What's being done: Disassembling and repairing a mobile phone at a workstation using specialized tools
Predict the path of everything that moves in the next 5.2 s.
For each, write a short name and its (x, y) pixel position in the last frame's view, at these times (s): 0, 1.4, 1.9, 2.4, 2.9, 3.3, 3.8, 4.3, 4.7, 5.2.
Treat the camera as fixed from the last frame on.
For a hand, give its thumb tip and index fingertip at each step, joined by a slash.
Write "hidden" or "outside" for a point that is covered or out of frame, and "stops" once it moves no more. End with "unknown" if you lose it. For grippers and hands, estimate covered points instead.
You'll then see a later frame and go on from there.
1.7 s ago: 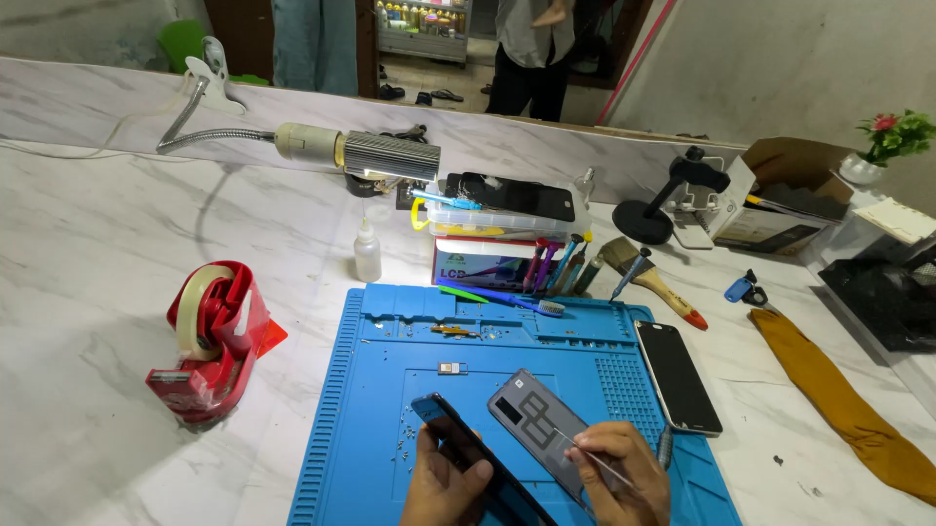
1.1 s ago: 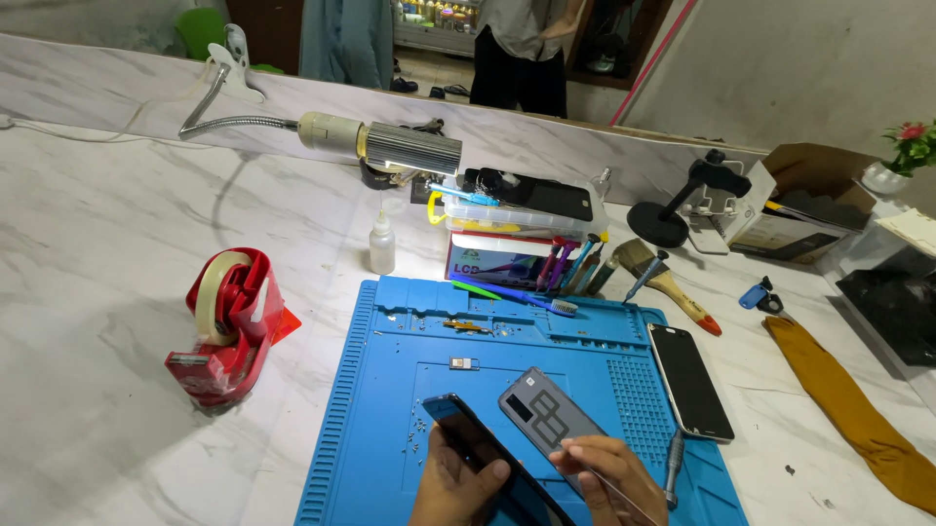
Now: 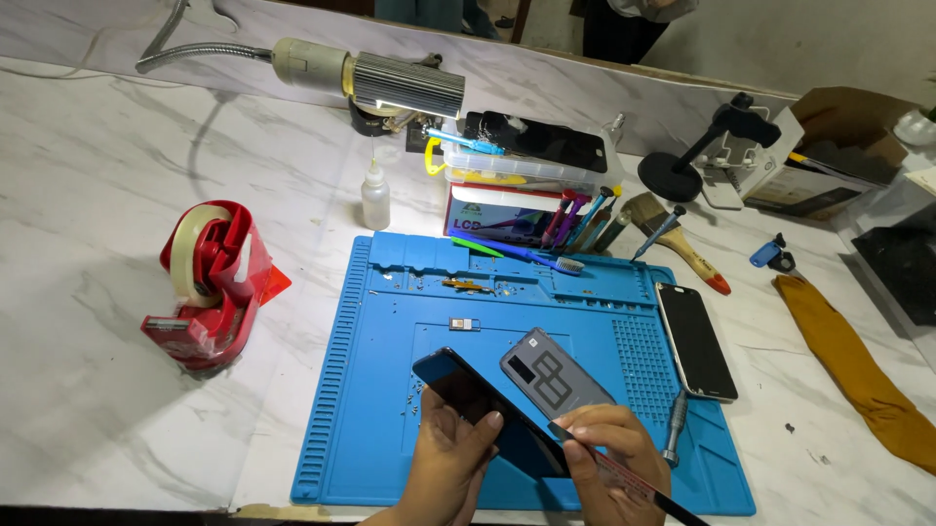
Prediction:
black phone with its back cover off: (490, 411) (482, 420) (479, 421) (478, 429) (488, 429) (472, 428) (467, 422) (458, 424) stops
flat metal pry tool with red and white label: (629, 476) (591, 509) (616, 505) (561, 515) (556, 520) (612, 496) (593, 482) (510, 473) (513, 473) (518, 481)
left hand: (497, 413)/(466, 376) (509, 439)/(467, 403) (511, 442)/(458, 390) (505, 446)/(456, 401) (506, 433)/(459, 402) (516, 456)/(459, 413) (514, 445)/(462, 405) (512, 445)/(463, 415) (512, 458)/(453, 415) (510, 460)/(458, 415)
right hand: (572, 439)/(576, 431) (550, 467)/(552, 471) (553, 466)/(558, 461) (539, 503)/(551, 503) outside (545, 457)/(552, 452) (532, 451)/(542, 446) (518, 479)/(509, 478) (527, 481)/(515, 482) (523, 489)/(519, 494)

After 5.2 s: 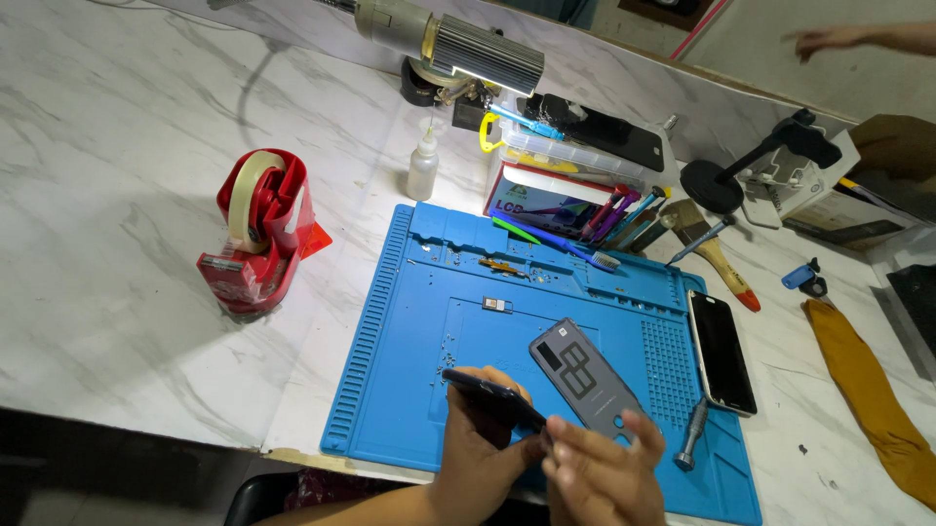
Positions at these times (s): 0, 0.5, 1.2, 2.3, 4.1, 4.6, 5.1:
black phone with its back cover off: (497, 402) (500, 406) (490, 407) (537, 458) hidden hidden (556, 419)
flat metal pry tool with red and white label: (553, 460) (607, 484) (530, 449) (616, 500) hidden hidden (674, 432)
left hand: (546, 439)/(497, 389) (552, 441)/(502, 394) (546, 446)/(503, 410) (577, 487)/(512, 420) unknown
right hand: (554, 468)/(555, 472) (565, 450)/(580, 457) (532, 465)/(534, 467) (665, 514)/(671, 470) (467, 281)/(455, 258) (494, 241)/(485, 257) (650, 415)/(641, 407)

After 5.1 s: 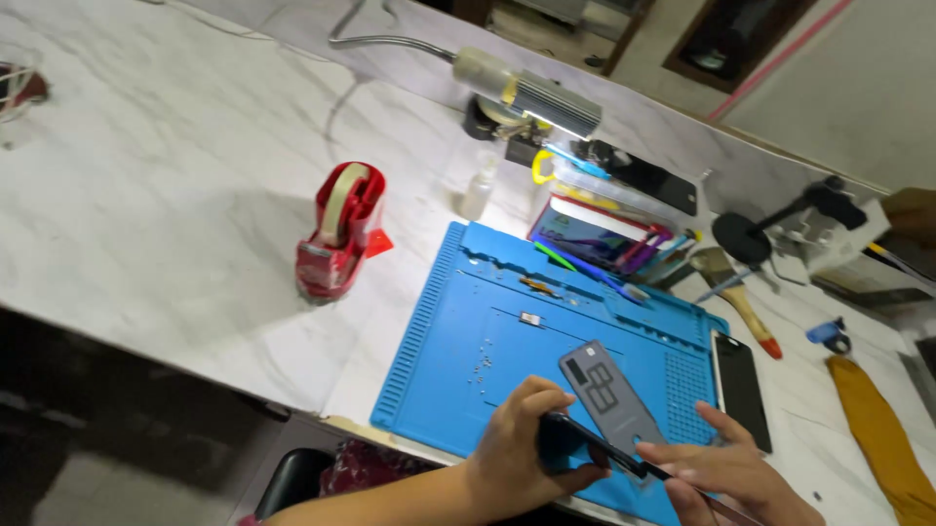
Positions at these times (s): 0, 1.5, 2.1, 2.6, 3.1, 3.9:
black phone with its back cover off: (588, 444) (604, 482) (599, 460) (595, 456) (614, 465) (616, 477)
flat metal pry tool with red and white label: (702, 497) outside (637, 507) (684, 522) outside outside
left hand: (604, 472)/(566, 397) (610, 496)/(581, 437) (614, 488)/(575, 429) (609, 487)/(576, 427) (643, 507)/(608, 409) (657, 508)/(600, 456)
right hand: (679, 474)/(673, 461) outside (629, 500)/(640, 513) (637, 474)/(650, 473) (676, 483)/(679, 478) (645, 513)/(644, 500)

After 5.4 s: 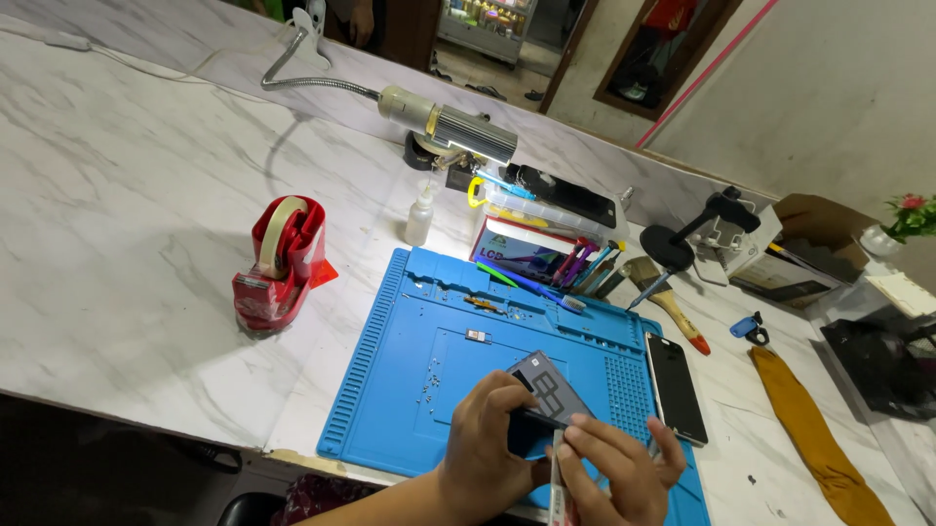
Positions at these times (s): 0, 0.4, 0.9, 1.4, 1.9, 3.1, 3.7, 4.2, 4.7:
black phone with its back cover off: (535, 428) (551, 444) (548, 436) (537, 436) (532, 433) (498, 449) (473, 446) (490, 469) (527, 483)
flat metal pry tool with red and white label: (557, 482) (672, 501) (660, 498) (575, 475) (658, 489) hidden (617, 389) (602, 401) (602, 401)
grey metal precision screwdriver: (652, 443) (652, 443) (652, 443) (652, 443) (652, 443) (652, 443) (655, 437) (656, 433) (685, 419)
left hand: (560, 440)/(531, 403) (587, 463)/(535, 410) (588, 461)/(536, 410) (572, 452)/(525, 417) (575, 457)/(520, 408) (439, 459)/(443, 395) (400, 378)/(449, 359) (453, 407)/(504, 414) (513, 418)/(571, 441)
right hand: (557, 448)/(558, 448) (618, 458)/(648, 464) (603, 461)/(631, 467) (579, 476)/(579, 465) (584, 451)/(610, 449) outside/(579, 514) (601, 434)/(623, 397) (634, 442)/(654, 411) (685, 431)/(736, 402)

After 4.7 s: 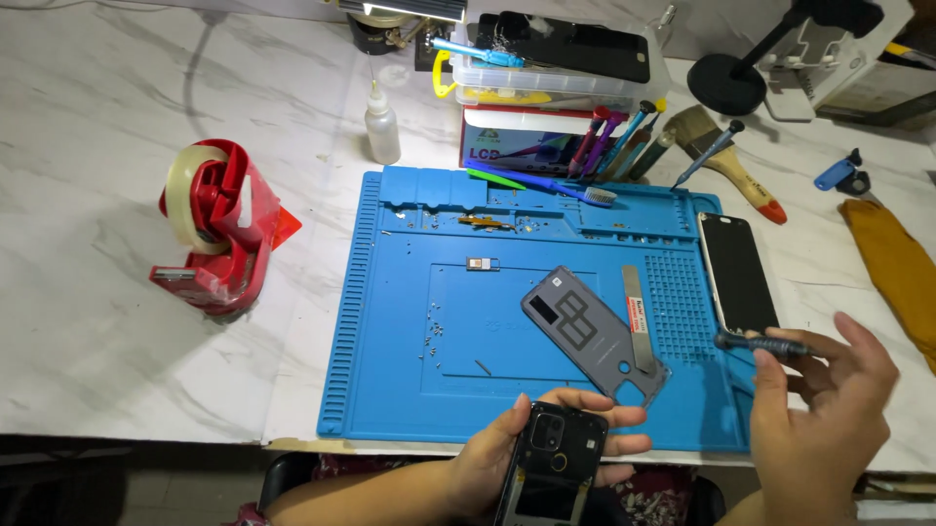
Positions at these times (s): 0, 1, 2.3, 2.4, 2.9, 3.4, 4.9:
black phone with its back cover off: (550, 470) (502, 462) (519, 475) (519, 477) (519, 475) (516, 469) (489, 458)
grey metal precision screwdriver: (760, 345) (588, 449) (596, 461) (591, 460) (589, 463) (590, 449) (598, 372)
left hand: (523, 395)/(605, 403) (472, 416)/(566, 373) (503, 435)/(585, 383) (506, 434)/(587, 384) (503, 430)/(584, 377) (497, 419)/(575, 365) (440, 391)/(527, 338)
right hand: (760, 358)/(840, 321) (581, 462)/(575, 441) (581, 494)/(598, 424) (581, 483)/(599, 453) (587, 495)/(608, 444) (577, 476)/(608, 403) (585, 402)/(596, 358)

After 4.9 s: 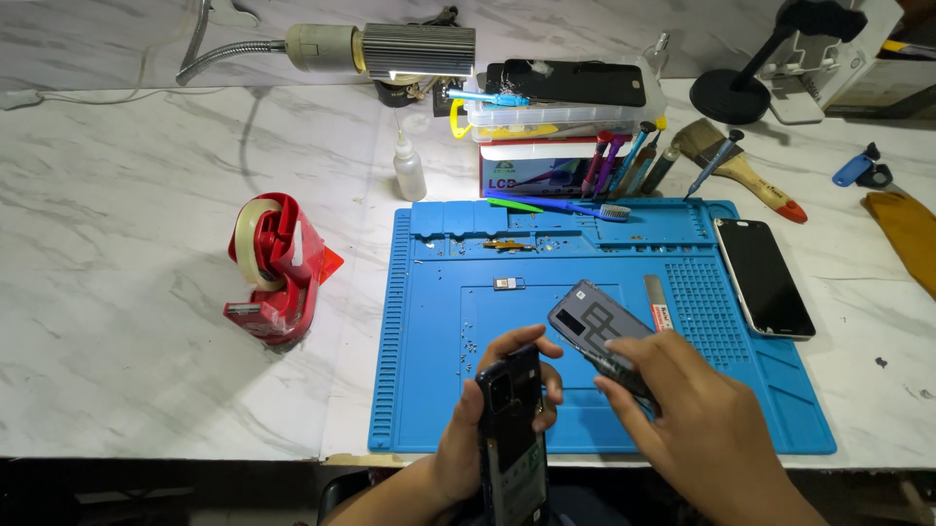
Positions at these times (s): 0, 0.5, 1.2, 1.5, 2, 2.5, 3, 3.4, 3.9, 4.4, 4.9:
black phone with its back cover off: (513, 438) (485, 413) (501, 403) (519, 397) (577, 424) (582, 412) (572, 413) (565, 416) (571, 403) (567, 410) (574, 406)
flat metal pry tool with red and white label: (660, 311) (660, 311) (658, 327) (680, 306) (712, 503) (719, 502) (601, 501) (600, 524) outside (616, 461) (649, 486)
grey metal precision screwdriver: (614, 367) (558, 351) (530, 359) (517, 363) (486, 371) stops
left hand: (466, 379)/(541, 334) (434, 428)/(445, 341) (551, 461)/(445, 307) (567, 460)/(467, 313) (619, 466)/(529, 349) (623, 461)/(537, 347) (620, 444)/(537, 352) (616, 443)/(539, 361) (572, 398)/(542, 350) (623, 441)/(534, 353) (628, 443)/(535, 344)
right hand: (602, 393)/(608, 351) (563, 364)/(573, 327) (680, 344)/(671, 313) (676, 320)/(677, 308) (659, 445)/(690, 419) (648, 438)/(679, 414) (626, 475)/(626, 452) (617, 455)/(615, 432) (560, 439)/(562, 454) (602, 405)/(609, 396) (593, 401)/(608, 398)

